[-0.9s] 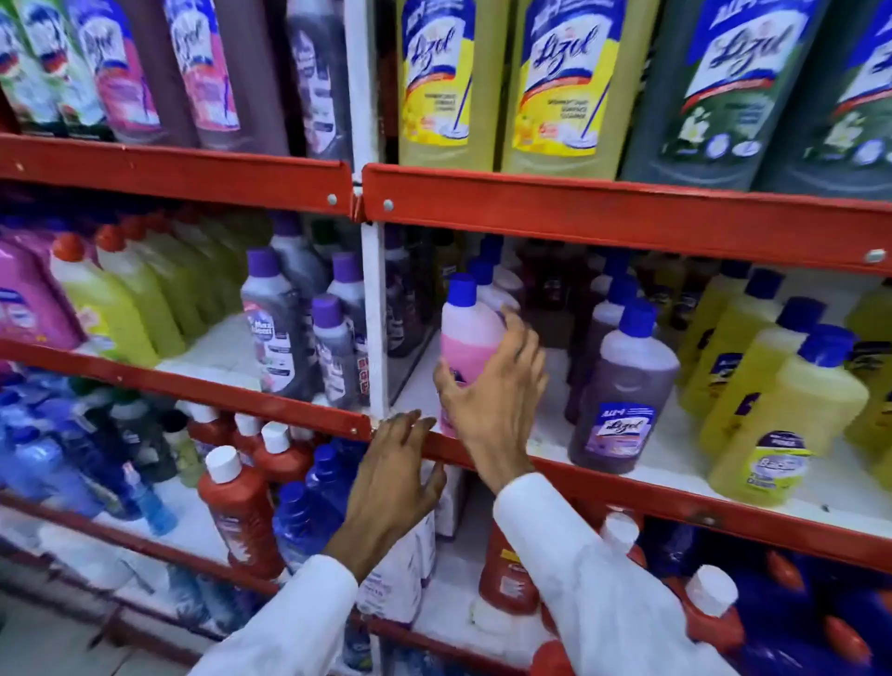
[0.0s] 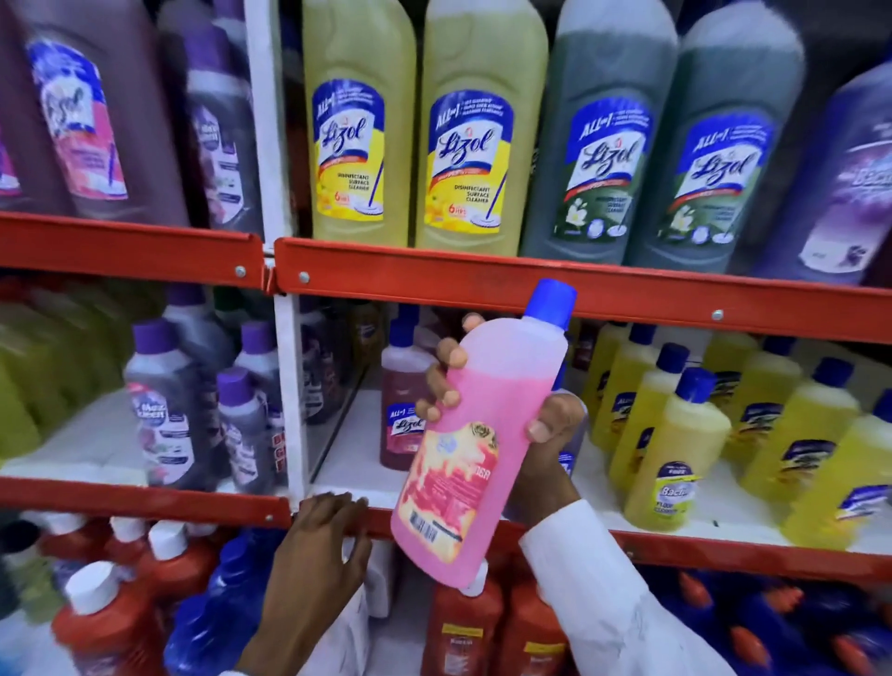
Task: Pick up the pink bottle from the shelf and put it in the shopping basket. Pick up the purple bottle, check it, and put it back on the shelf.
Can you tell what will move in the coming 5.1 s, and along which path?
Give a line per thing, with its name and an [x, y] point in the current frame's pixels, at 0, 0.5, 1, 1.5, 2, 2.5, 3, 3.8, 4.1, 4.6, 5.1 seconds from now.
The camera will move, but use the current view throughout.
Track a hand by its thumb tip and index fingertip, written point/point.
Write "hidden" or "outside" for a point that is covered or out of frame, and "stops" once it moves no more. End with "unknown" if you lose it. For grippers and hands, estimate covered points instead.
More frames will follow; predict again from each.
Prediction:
pink bottle with blue cap: [481, 432] [504, 452] outside outside outside stops
purple Lizol bottle: [569, 443] [569, 443] [569, 443] [569, 443] [569, 443] [569, 443] [595, 448] [625, 422] [569, 436] [544, 442] [534, 447]
left hand: [363, 543]/[367, 511] [463, 580]/[439, 490] outside outside outside [508, 555]/[498, 496] [488, 565]/[487, 516] [491, 559]/[487, 511] [489, 556]/[489, 509] [488, 559]/[489, 510] [576, 569]/[566, 517]
right hand: [516, 427]/[454, 361] [463, 461]/[512, 374] outside/[616, 662] outside outside [563, 484]/[617, 441] [543, 450]/[561, 411] [574, 417]/[621, 390] [521, 429]/[583, 408] [505, 438]/[567, 407] [626, 493]/[635, 482]

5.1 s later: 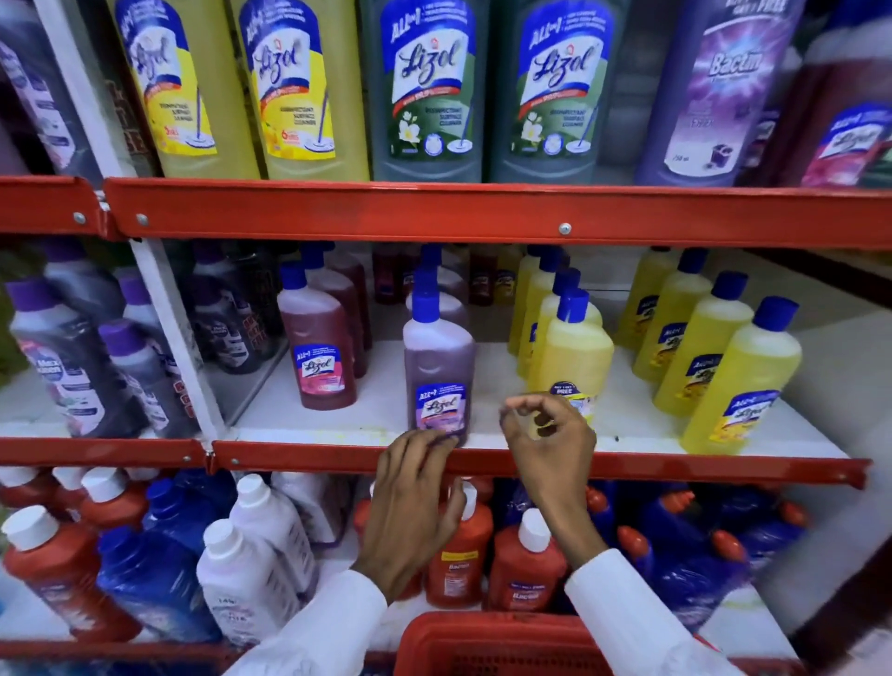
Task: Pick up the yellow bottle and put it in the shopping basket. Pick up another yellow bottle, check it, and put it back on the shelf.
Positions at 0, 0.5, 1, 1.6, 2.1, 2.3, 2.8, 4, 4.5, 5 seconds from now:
yellow Bactin bottle: [573, 368] [564, 372] [644, 382] [628, 424] outside outside outside hidden hidden hidden
yellow Lizol bottle: [743, 382] [743, 382] [743, 382] [743, 382] [743, 382] [743, 382] [743, 382] [799, 374] [799, 390] [755, 367]
left hand: [458, 484]/[452, 439] [514, 495]/[514, 443] [515, 495]/[512, 447] [606, 556]/[586, 473] outside outside outside [615, 475]/[603, 441] [614, 475]/[606, 438] [610, 481]/[604, 438]
right hand: [504, 413]/[508, 402] [538, 373]/[589, 346] [682, 391]/[623, 326] [603, 435]/[668, 375] outside/[607, 640] outside outside [782, 387]/[746, 351] [791, 401]/[759, 355] [712, 369]/[803, 354]

